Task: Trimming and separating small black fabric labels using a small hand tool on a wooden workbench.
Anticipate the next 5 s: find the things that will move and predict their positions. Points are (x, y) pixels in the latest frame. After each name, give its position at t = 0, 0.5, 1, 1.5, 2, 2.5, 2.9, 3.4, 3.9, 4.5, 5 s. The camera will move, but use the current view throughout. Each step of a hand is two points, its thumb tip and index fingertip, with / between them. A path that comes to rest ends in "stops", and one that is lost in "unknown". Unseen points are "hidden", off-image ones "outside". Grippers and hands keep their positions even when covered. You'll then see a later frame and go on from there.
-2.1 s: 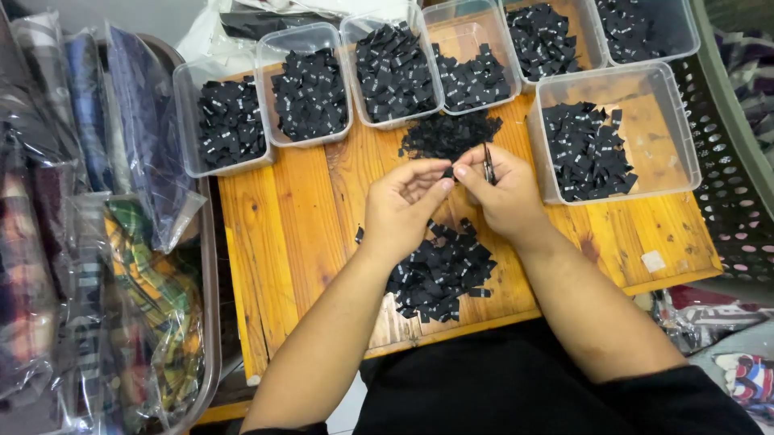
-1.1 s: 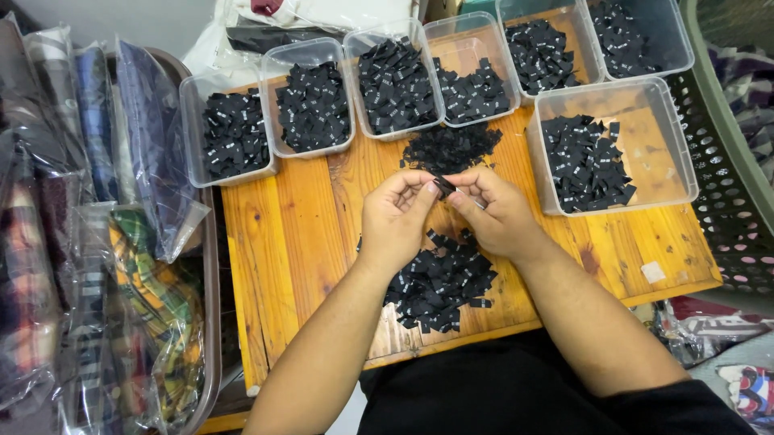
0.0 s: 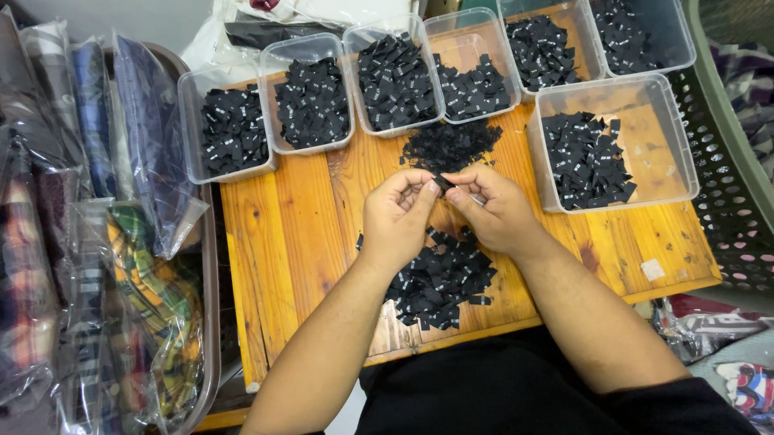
small black thread snips: (461, 191) (462, 190) (465, 191) (482, 175) (493, 163) (499, 161) (539, 173) (602, 171) (490, 208) (493, 188) (490, 182)
small black fabric label: (441, 184) (439, 182) (441, 183) (445, 181) (453, 176) (458, 166) (486, 163) hidden hidden hidden hidden
small black fabric label: hidden hidden hidden hidden hidden hidden hidden hidden (438, 236) (449, 196) (453, 193)
left hand: (431, 185)/(436, 181) (430, 182)/(435, 181) (432, 181)/(436, 182) (436, 182)/(442, 174) (437, 185)/(442, 175) (426, 172)/(431, 182) (408, 190)/(412, 179) (426, 214)/(434, 209) (428, 238)/(429, 230) (440, 204)/(444, 198) (445, 195)/(452, 198)
right hand: (449, 189)/(444, 179) (447, 187)/(443, 179) (449, 185)/(443, 181) (456, 182)/(456, 172) (465, 167)/(463, 167) (471, 162)/(468, 162) (496, 166)/(496, 160) (589, 153)/(588, 128) (466, 204)/(457, 188) (468, 188)/(462, 178) (463, 191)/(459, 195)

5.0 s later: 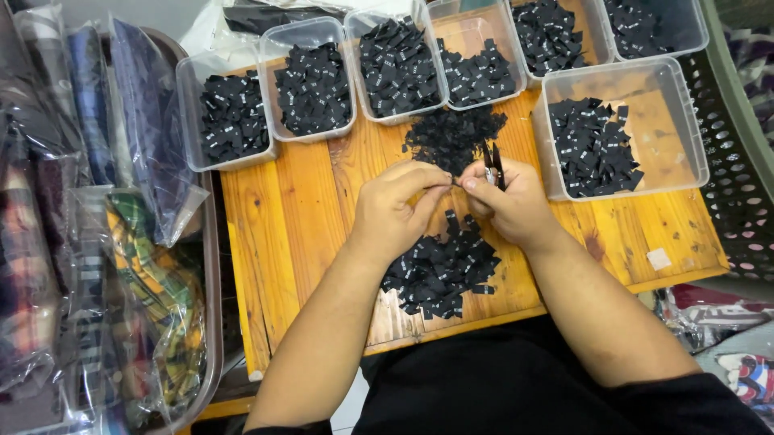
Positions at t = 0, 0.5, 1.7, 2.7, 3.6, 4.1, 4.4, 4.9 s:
small black thread snips: (493, 169) (494, 170) (465, 179) (473, 188) stops
left hand: (447, 182)/(454, 185) (440, 178)/(447, 158) (442, 175)/(441, 162) (441, 181)/(445, 173) stops
right hand: (465, 178)/(461, 183) (457, 178)/(460, 174) (462, 184)/(460, 166) (459, 188)/(458, 177) (457, 183)/(462, 181) (458, 184)/(458, 169) (456, 183)/(455, 169) (464, 182)/(463, 169)

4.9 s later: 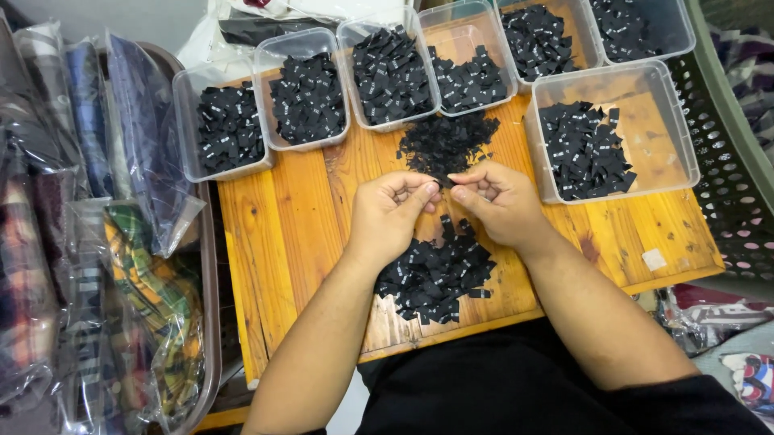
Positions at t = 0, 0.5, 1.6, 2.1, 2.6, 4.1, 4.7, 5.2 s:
small black fabric label: (443, 182) (443, 182) (417, 173) (430, 178) (434, 183) stops
left hand: (431, 186)/(437, 182) (434, 185)/(439, 179) (422, 175)/(415, 160) (428, 179)/(417, 168) (432, 184)/(421, 168) (430, 183)/(416, 165) (433, 185)/(420, 169) (434, 186)/(418, 171)
right hand: (457, 188)/(456, 175) (458, 185)/(457, 177) (461, 172)/(453, 160) (453, 186)/(446, 171) (452, 191)/(448, 179) (456, 186)/(452, 174) (449, 189)/(447, 178) (456, 184)/(452, 172)

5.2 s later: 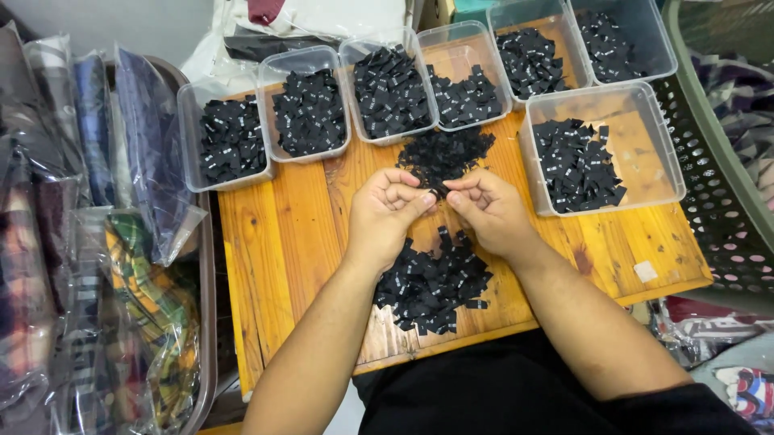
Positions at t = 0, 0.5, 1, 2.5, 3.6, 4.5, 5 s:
small black thread snips: (460, 193) (458, 199) (459, 198) (593, 168) (478, 186) stops
left hand: (432, 197)/(417, 183) (433, 199)/(419, 183) (432, 199)/(417, 182) (447, 230)/(446, 218) (420, 177)/(425, 177) (417, 176)/(426, 166) (435, 184)/(432, 178)
right hand: (453, 195)/(449, 184) (446, 201)/(443, 190) (452, 196)/(449, 189) (573, 158)/(581, 160) (456, 184)/(457, 182) (457, 183)/(455, 183) (455, 187)/(452, 187)

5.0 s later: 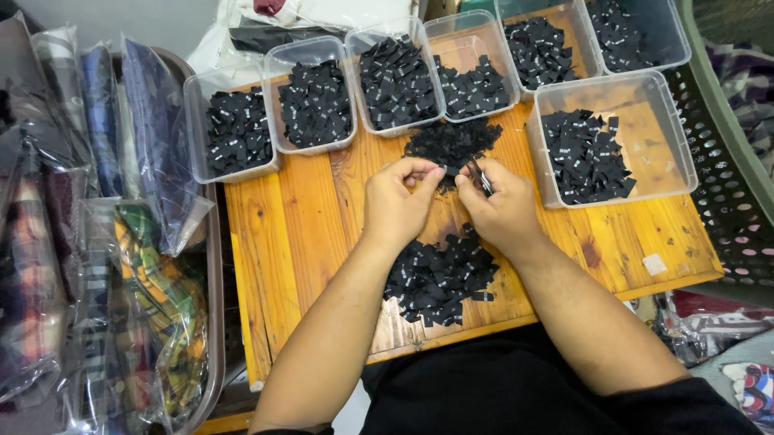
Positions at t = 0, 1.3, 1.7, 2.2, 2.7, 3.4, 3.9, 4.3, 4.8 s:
small black thread snips: (480, 179) (492, 182) (486, 183) (486, 176) (479, 176) (460, 188) stops
small black fabric label: (449, 173) (450, 187) (452, 190) (450, 184) stops
left hand: (442, 174)/(439, 169) (449, 193)/(452, 190) (453, 198)/(458, 197) (448, 191)/(447, 177) (437, 182)/(438, 174) stops

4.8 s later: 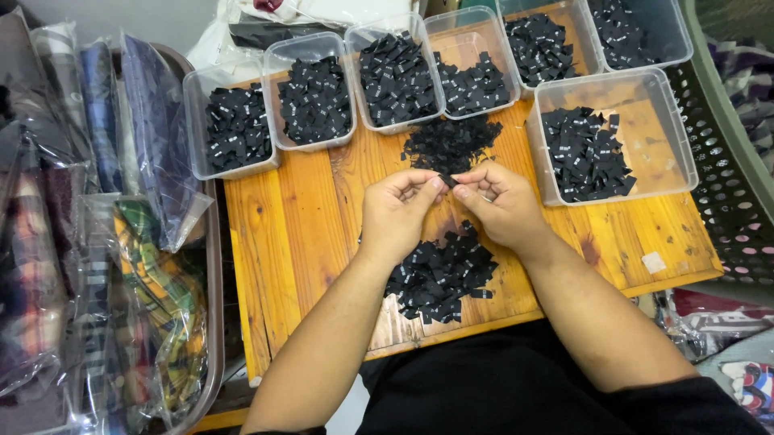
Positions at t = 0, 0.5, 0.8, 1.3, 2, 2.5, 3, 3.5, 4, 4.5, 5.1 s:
small black thread snips: (464, 187) (465, 187) (470, 185) (470, 189) (481, 181) (499, 173) (630, 147) (515, 200) (489, 185) (483, 203) (473, 178)
small black fabric label: hidden hidden hidden hidden hidden hidden hidden (463, 232) (447, 220) (439, 189) (442, 187)
left hand: (439, 180)/(440, 174) (438, 181)/(441, 173) (437, 181)/(443, 175) (440, 183)/(445, 179) (437, 187)/(438, 164) (437, 187)/(445, 168) (454, 231)/(463, 225) (450, 242)/(455, 236) (439, 227)/(452, 219) (433, 198)/(440, 186) (437, 192)/(442, 183)
right hand: (458, 189)/(456, 178) (456, 186)/(454, 177) (464, 185)/(463, 174) (458, 186)/(456, 175) (455, 188)/(456, 171) (473, 175)/(473, 173) (617, 133)/(617, 140) (491, 191)/(493, 160) (474, 185)/(468, 176) (472, 220)/(464, 211) (452, 182)/(450, 177)

